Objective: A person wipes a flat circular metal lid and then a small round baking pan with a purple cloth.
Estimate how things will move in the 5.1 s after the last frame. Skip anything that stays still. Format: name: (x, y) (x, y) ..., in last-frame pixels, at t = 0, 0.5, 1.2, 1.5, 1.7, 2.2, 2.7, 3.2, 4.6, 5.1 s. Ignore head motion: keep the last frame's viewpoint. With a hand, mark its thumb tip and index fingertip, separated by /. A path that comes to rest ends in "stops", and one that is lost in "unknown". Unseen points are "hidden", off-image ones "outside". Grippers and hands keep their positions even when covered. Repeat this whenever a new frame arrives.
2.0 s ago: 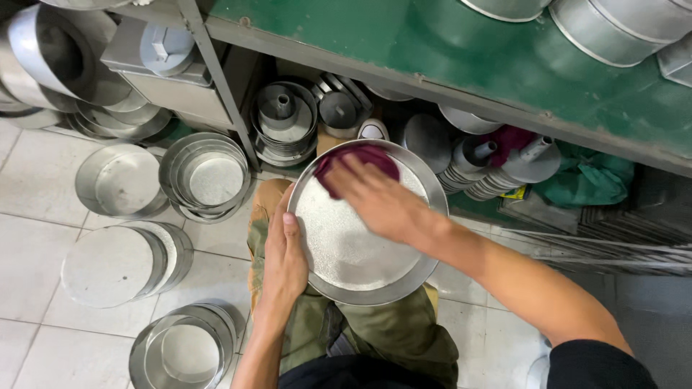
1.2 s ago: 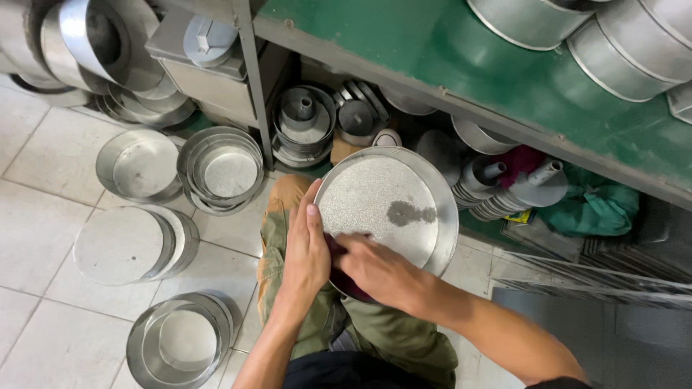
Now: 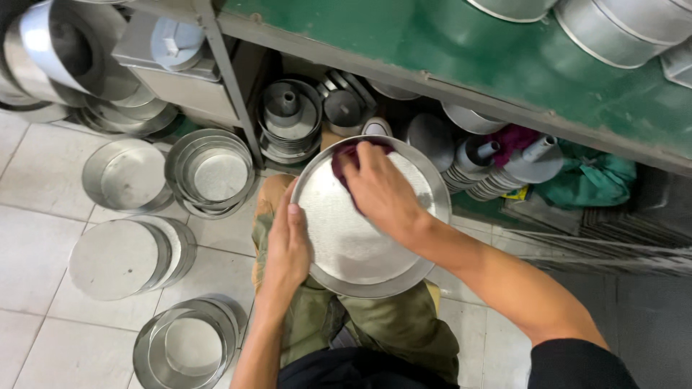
purple wiping cloth: (357, 165) (404, 230) (340, 179) (332, 251) (363, 273) (322, 208) (370, 268) (378, 157) (376, 195) (365, 211)
right hand: (352, 170)/(346, 160) (412, 227)/(404, 227) (342, 179)/(331, 168) (323, 242)/(306, 241) (370, 267)/(347, 283) (319, 204)/(318, 196) (375, 278)/(375, 283) (370, 176)/(370, 177) (390, 233)/(384, 214) (372, 239)/(388, 205)

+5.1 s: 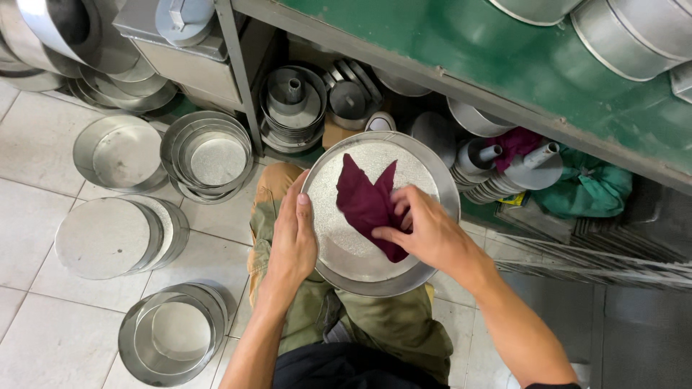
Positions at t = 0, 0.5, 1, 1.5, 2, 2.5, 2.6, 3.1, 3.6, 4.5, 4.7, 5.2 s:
purple wiping cloth: (370, 205) (362, 206) (388, 206) (372, 234) (365, 218) (366, 201) (363, 200) (362, 194) (364, 191) (363, 196) (355, 212) (376, 184)
right hand: (375, 235)/(394, 201) (359, 208)/(360, 195) (410, 196)/(411, 167) (389, 266)/(402, 236) (361, 256)/(366, 224) (392, 205)/(391, 184) (381, 213)/(383, 202) (398, 189)/(393, 171) (368, 217)/(364, 212) (366, 251)/(364, 249) (366, 234)/(360, 217) (377, 210)/(371, 175)

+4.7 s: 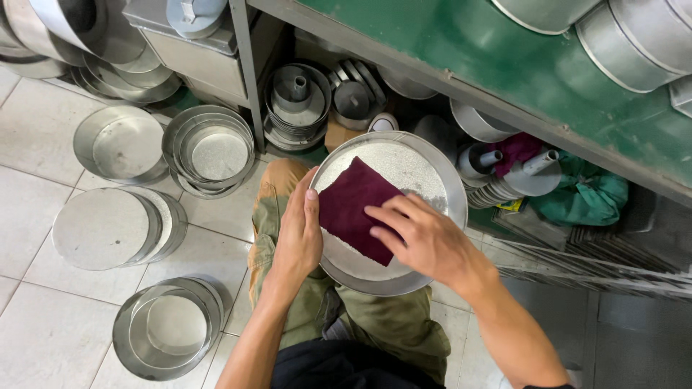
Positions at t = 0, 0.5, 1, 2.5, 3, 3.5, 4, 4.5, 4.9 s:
purple wiping cloth: (360, 210) (380, 183) (343, 216) (367, 188) (367, 188) (367, 188) (354, 187) (396, 178) (413, 192)
right hand: (371, 232)/(365, 215) (381, 209)/(376, 174) (331, 236)/(319, 222) (489, 241)/(466, 210) unknown

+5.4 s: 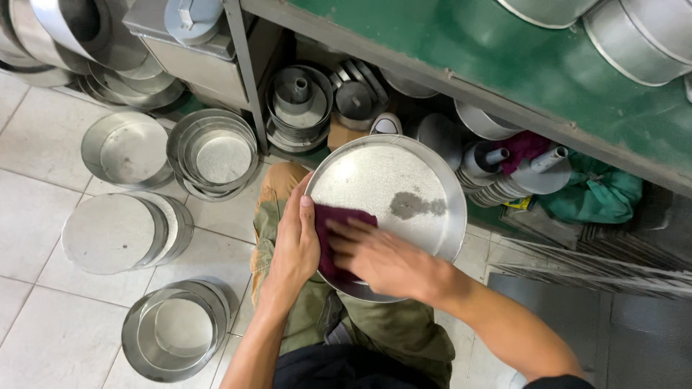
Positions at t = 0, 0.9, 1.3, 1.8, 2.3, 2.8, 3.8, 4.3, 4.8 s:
purple wiping cloth: (343, 240) (402, 180) (345, 249) (411, 197) (343, 231) (333, 200) (404, 204) (350, 182) (399, 184)
right hand: (354, 263)/(337, 259) (388, 208)/(403, 182) (339, 272)/(328, 264) (421, 218)/(409, 201) (339, 244)/(326, 236) (336, 225)/(329, 210) (393, 223)/(390, 203) (333, 200)/(329, 193) (382, 198)/(394, 170)

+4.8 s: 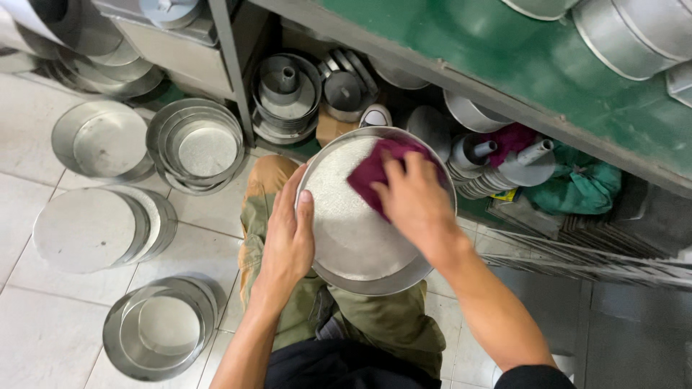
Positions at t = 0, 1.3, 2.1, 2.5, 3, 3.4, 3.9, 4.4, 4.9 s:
purple wiping cloth: (390, 175) (391, 185) (385, 176) (380, 171) (332, 200) (400, 232) (334, 189) (400, 227) (328, 209)
right hand: (374, 189)/(386, 160) (378, 184)/(414, 173) (367, 201)/(379, 166) (371, 195)/(378, 153) (334, 232)/(314, 199) (384, 255)/(399, 211) (335, 221)/(317, 189) (397, 261)/(393, 228) (337, 236)/(315, 225)

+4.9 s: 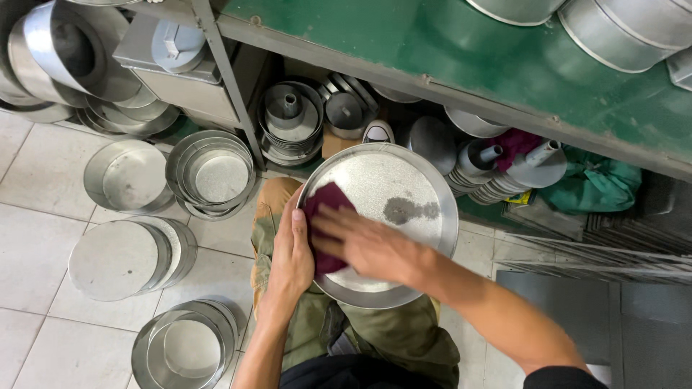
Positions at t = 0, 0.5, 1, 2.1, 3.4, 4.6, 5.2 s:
purple wiping cloth: (329, 227) (374, 180) (341, 263) (340, 242) (399, 263) (346, 259) (403, 202)
right hand: (339, 253)/(318, 244) (355, 196)/(365, 163) (355, 296)/(341, 291) (349, 268)/(320, 260) (386, 259)/(390, 243) (359, 282)/(339, 280) (393, 235)/(397, 199)

